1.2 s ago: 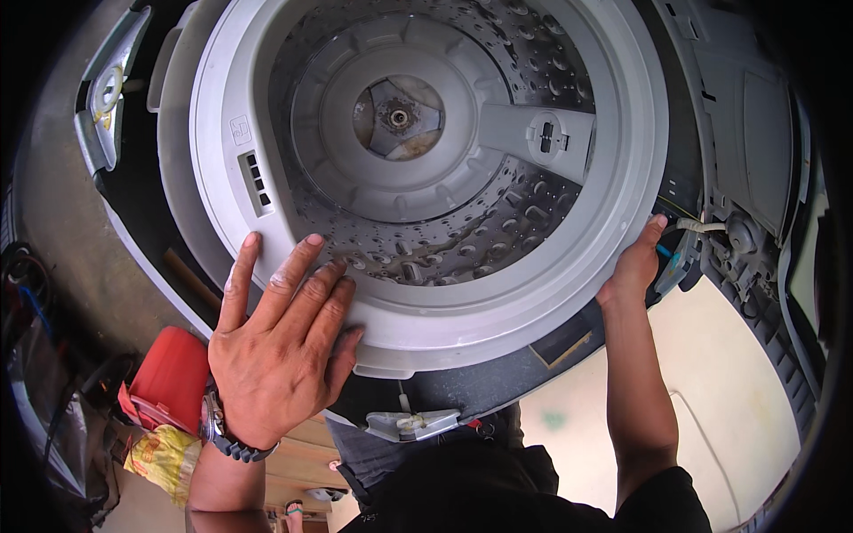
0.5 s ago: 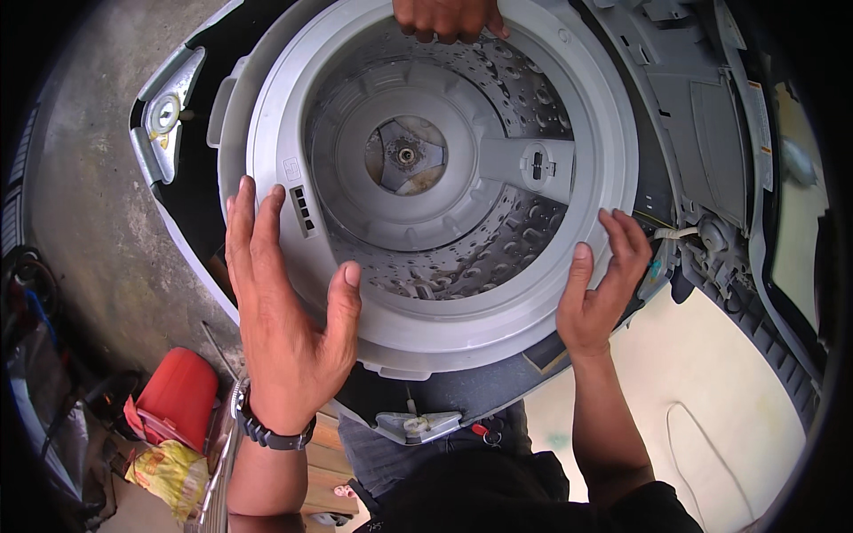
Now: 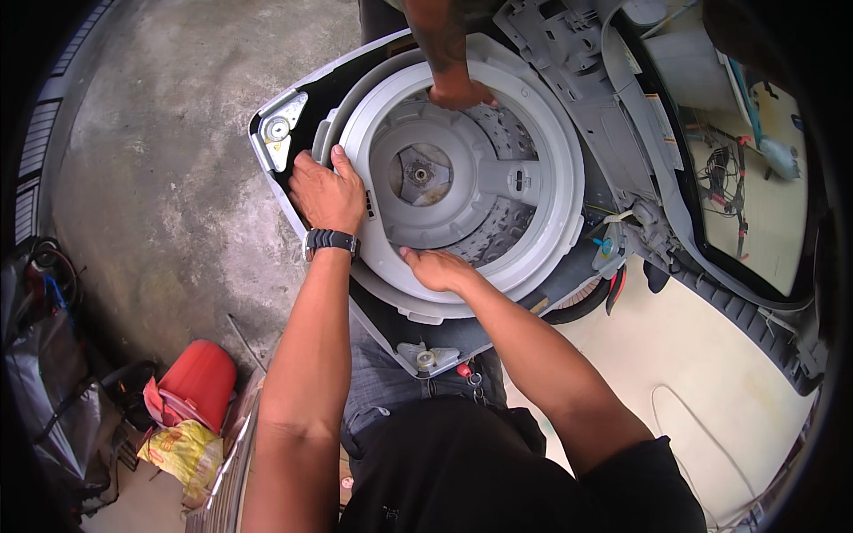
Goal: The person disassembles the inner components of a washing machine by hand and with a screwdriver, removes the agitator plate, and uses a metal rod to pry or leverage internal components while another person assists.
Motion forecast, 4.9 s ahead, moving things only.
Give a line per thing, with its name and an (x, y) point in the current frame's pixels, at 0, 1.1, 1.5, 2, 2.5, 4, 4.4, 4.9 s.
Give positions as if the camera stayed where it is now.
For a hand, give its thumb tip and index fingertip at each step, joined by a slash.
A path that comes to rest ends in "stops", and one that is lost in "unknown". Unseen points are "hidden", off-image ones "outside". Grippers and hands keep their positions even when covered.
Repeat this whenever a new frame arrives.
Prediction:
round washing machine inner drum with white rim: (453, 179) (456, 180) (458, 177) (459, 178) (450, 178) (438, 189) (447, 177) (440, 177)
left hand: (336, 149)/(305, 154) (320, 146)/(306, 152) (319, 143)/(305, 147) (321, 142)/(310, 149) (328, 142)/(302, 149) (424, 343)/(417, 286) (445, 327)/(430, 285) (424, 328)/(420, 285)
right hand: (407, 250)/(417, 265) (415, 255)/(420, 263) (417, 255)/(422, 263) (410, 256)/(416, 267) (427, 322)/(424, 265) (440, 337)/(445, 291) (455, 268)/(461, 258) (433, 280)/(441, 268)

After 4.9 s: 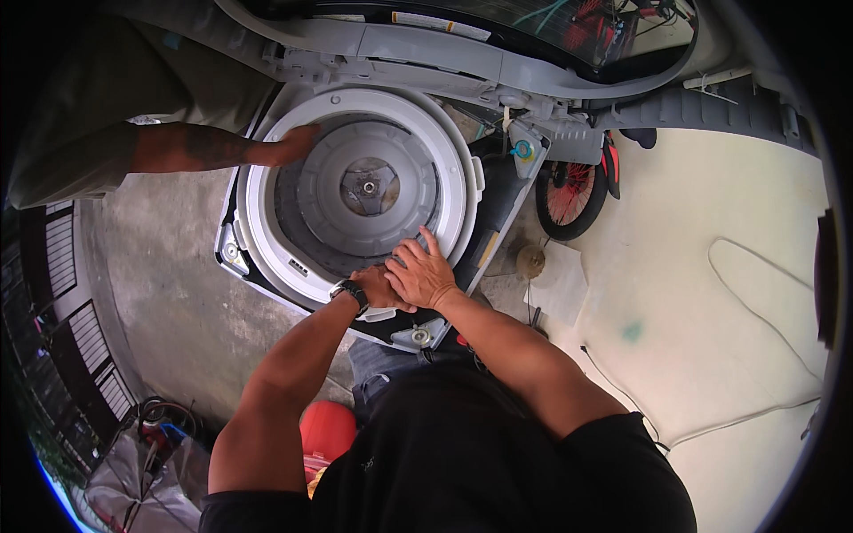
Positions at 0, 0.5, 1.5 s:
round washing machine inner drum with white rim: (357, 195) (357, 196) (333, 299)
left hand: (413, 312)/(401, 279) (417, 302)/(401, 280) (409, 388)/(386, 349)
right hand: (390, 275)/(394, 261) (405, 279)/(413, 265) (508, 313)/(473, 306)

